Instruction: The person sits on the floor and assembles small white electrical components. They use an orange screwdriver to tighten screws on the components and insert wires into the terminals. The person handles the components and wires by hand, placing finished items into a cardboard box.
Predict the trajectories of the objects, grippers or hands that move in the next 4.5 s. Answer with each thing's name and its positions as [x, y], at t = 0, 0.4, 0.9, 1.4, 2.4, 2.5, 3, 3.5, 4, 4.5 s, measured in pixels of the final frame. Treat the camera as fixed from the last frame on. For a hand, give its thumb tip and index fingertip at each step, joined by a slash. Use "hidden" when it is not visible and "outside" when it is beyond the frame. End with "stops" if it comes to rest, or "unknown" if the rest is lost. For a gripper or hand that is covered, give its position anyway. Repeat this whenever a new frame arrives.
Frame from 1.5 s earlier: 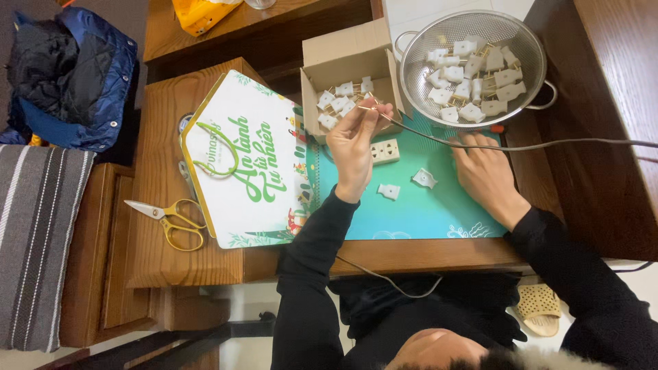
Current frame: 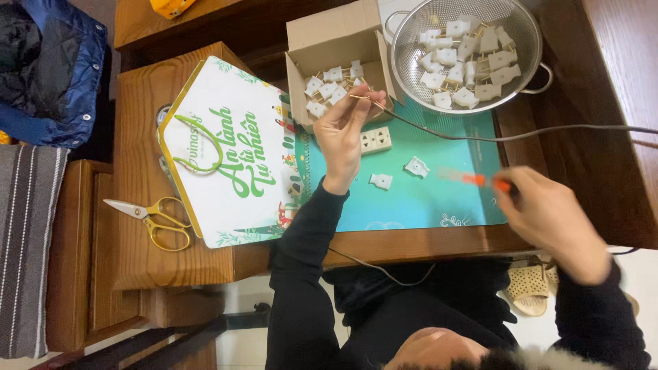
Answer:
orange screwdriver: [479, 180] [498, 105] [451, 87] [453, 90] [457, 93] [457, 94] [456, 89] stops
dark power cord with brass pins: [504, 139] [499, 147] [475, 149] [476, 148] [493, 150] [494, 150] [494, 151] [494, 152] stops
left hand: [366, 103]/[367, 86] [376, 110]/[377, 90] [379, 111]/[378, 91] [380, 112]/[380, 92] [392, 117]/[392, 99] [388, 116]/[390, 98] [388, 116]/[390, 98] [386, 115]/[389, 97] stops
right hand: [498, 195]/[499, 183] [510, 94]/[530, 90] [466, 74]/[477, 75] [466, 76]/[474, 81] [467, 90]/[479, 75] [461, 83]/[480, 83] [467, 83]/[477, 74] [459, 77]/[481, 90] [458, 89]/[473, 73] [456, 85]/[474, 82]

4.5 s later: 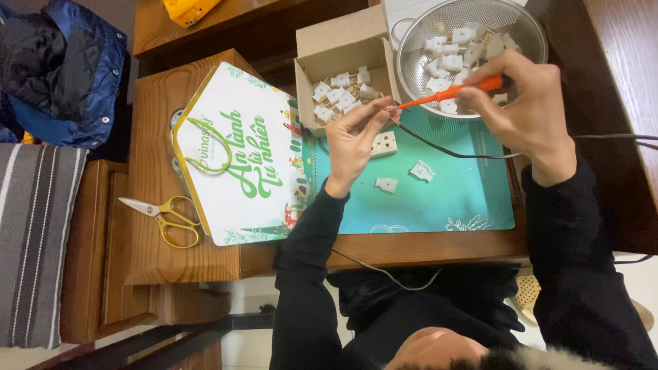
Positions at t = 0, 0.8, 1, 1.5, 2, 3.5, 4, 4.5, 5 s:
orange screwdriver: [452, 92] [454, 92] [454, 92] [452, 93] [457, 189] [463, 153] stops
dark power cord with brass pins: [499, 157] [500, 159] [500, 155] [501, 151] [505, 140] [541, 123] [537, 123] [520, 134] [510, 141]
white plug shell half: [422, 171] [422, 171] [422, 171] [422, 171] [422, 171] [422, 171] [426, 158] [382, 98] [385, 92]
left hand: [387, 117]/[387, 99] [389, 116]/[392, 101] [389, 118]/[389, 102] [392, 118]/[391, 102] [369, 101]/[370, 87] [433, 157]/[410, 148] [429, 162]/[426, 154] [381, 104]/[372, 81] [386, 109]/[379, 93]
right hand: [457, 88]/[475, 86] [458, 88]/[469, 84] [457, 82]/[470, 87] [456, 81]/[468, 89] [462, 198]/[463, 186] [429, 69]/[433, 65] [427, 66]/[434, 64] [415, 80]/[413, 73] [391, 103]/[396, 97]

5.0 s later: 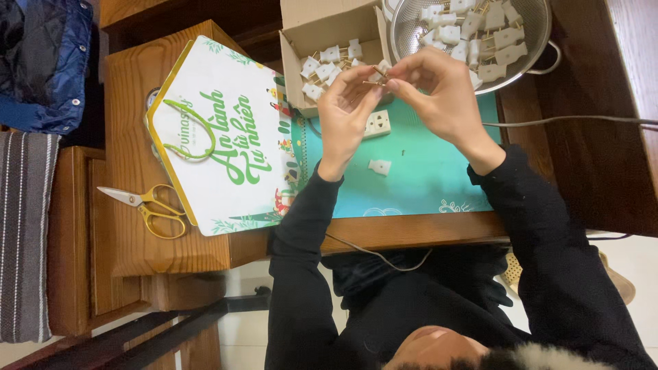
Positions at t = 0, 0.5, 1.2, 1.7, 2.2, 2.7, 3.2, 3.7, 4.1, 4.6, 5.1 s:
dark power cord with brass pins: [514, 124] [513, 114] [508, 113] [507, 120] [525, 131] [516, 119] [513, 121] [512, 122] [513, 118] [510, 120] [512, 108]
white plug shell half: [381, 72] [374, 71] [367, 70] [382, 75] [397, 91] [383, 80] [385, 85] [383, 89] [383, 91] [380, 95] [387, 93]
left hand: [381, 89]/[374, 71] [368, 80]/[361, 63] [366, 79]/[355, 64] [378, 86]/[381, 82] [390, 95]/[393, 83] [381, 86]/[382, 78] [377, 86]/[369, 67] [372, 83]/[383, 77] [376, 87]/[379, 79] [374, 85]/[377, 75] [384, 95]/[384, 85]
right hand: [386, 83]/[392, 76] [385, 91]/[394, 76] [387, 78]/[392, 75] [381, 81]/[384, 83] [399, 74]/[393, 97] [387, 89]/[377, 67] [389, 86]/[382, 70] [383, 89]/[387, 84] [385, 94]/[388, 86] [384, 92]/[390, 86] [389, 93]/[395, 85]

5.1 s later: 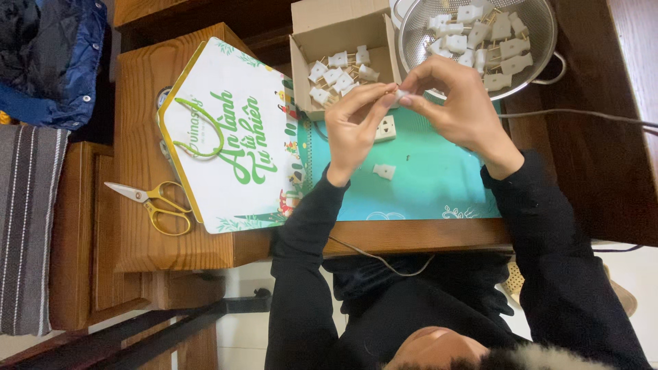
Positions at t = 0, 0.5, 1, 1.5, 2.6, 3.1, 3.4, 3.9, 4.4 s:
white plug shell half: [399, 96] [395, 102] [401, 100] [396, 105] [397, 103] [388, 81] [381, 85] [393, 85] [394, 83]
left hand: [394, 99]/[394, 89] [390, 99]/[388, 89] [399, 107]/[393, 92] [391, 100]/[390, 92] [388, 101]/[387, 94] [383, 91]/[380, 75] [378, 87]/[376, 71] [389, 94]/[392, 75] [391, 95]/[391, 72]
right hand: [398, 97]/[404, 89] [395, 103]/[400, 98] [398, 102]/[401, 97] [395, 105]/[398, 99] [393, 106]/[396, 101] [394, 93]/[392, 92] [389, 95]/[384, 87] [398, 84]/[408, 86] [398, 89]/[393, 86]

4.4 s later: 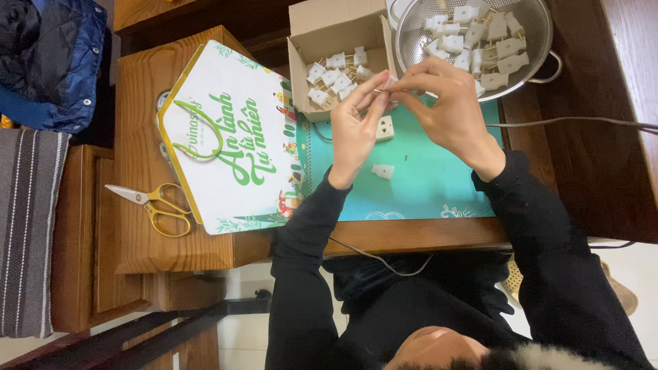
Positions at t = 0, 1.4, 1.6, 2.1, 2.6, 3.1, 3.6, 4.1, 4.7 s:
dark power cord with brass pins: [516, 124] [518, 118] [519, 121] [515, 113] [515, 112] [513, 110] [514, 107] [515, 107] [516, 113]
white plug shell half: [391, 83] [396, 99] [396, 102] [384, 90] [381, 90] [382, 90] stops
left hand: [387, 95]/[388, 73] [392, 96]/[395, 89] [390, 94]/[392, 90] [369, 86]/[371, 78] [367, 84]/[369, 76] [367, 85]/[364, 75] [379, 91]/[379, 82] [382, 91]/[380, 73] [378, 90]/[380, 75]
right hand: [394, 89]/[390, 86] [399, 91]/[403, 91] [395, 96]/[400, 91] [403, 88]/[404, 93] [398, 90]/[403, 90] [399, 86]/[403, 82] [396, 92]/[407, 97] [397, 93]/[400, 94] [396, 93]/[400, 96]

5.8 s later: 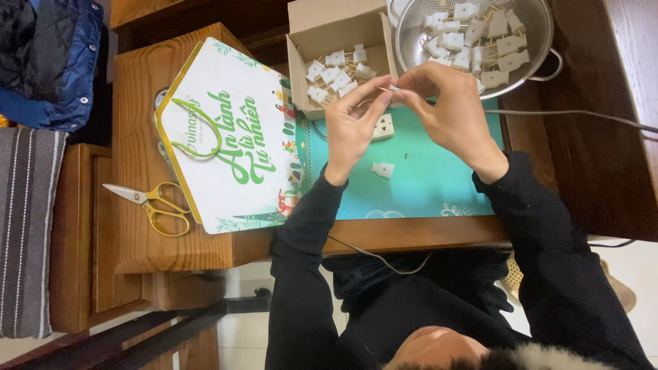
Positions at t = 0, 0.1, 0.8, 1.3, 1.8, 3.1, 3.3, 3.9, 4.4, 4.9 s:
dark power cord with brass pins: [519, 113] [519, 114] [519, 115] [524, 119] [524, 126] [520, 124] stops
white plug shell half: [395, 90] [394, 91] [392, 96] [402, 92] [410, 96] [394, 104] [388, 103] [392, 108] [398, 107] [397, 102]
left hand: [390, 95]/[390, 78] [389, 95]/[391, 80] [386, 96]/[391, 78] [391, 95]/[390, 89] [397, 107]/[396, 106] [395, 101]/[398, 96] [392, 97]/[396, 93] [398, 103]/[399, 95] [398, 98]/[397, 91] [395, 95]/[397, 85]
right hand: [393, 93]/[399, 86] [393, 92]/[398, 87] [392, 95]/[390, 90] [406, 83]/[402, 84] [404, 93]/[404, 97] [397, 101]/[398, 102] [392, 112]/[394, 106] [398, 121]/[401, 115] [400, 114]/[400, 115] [403, 109]/[398, 117]

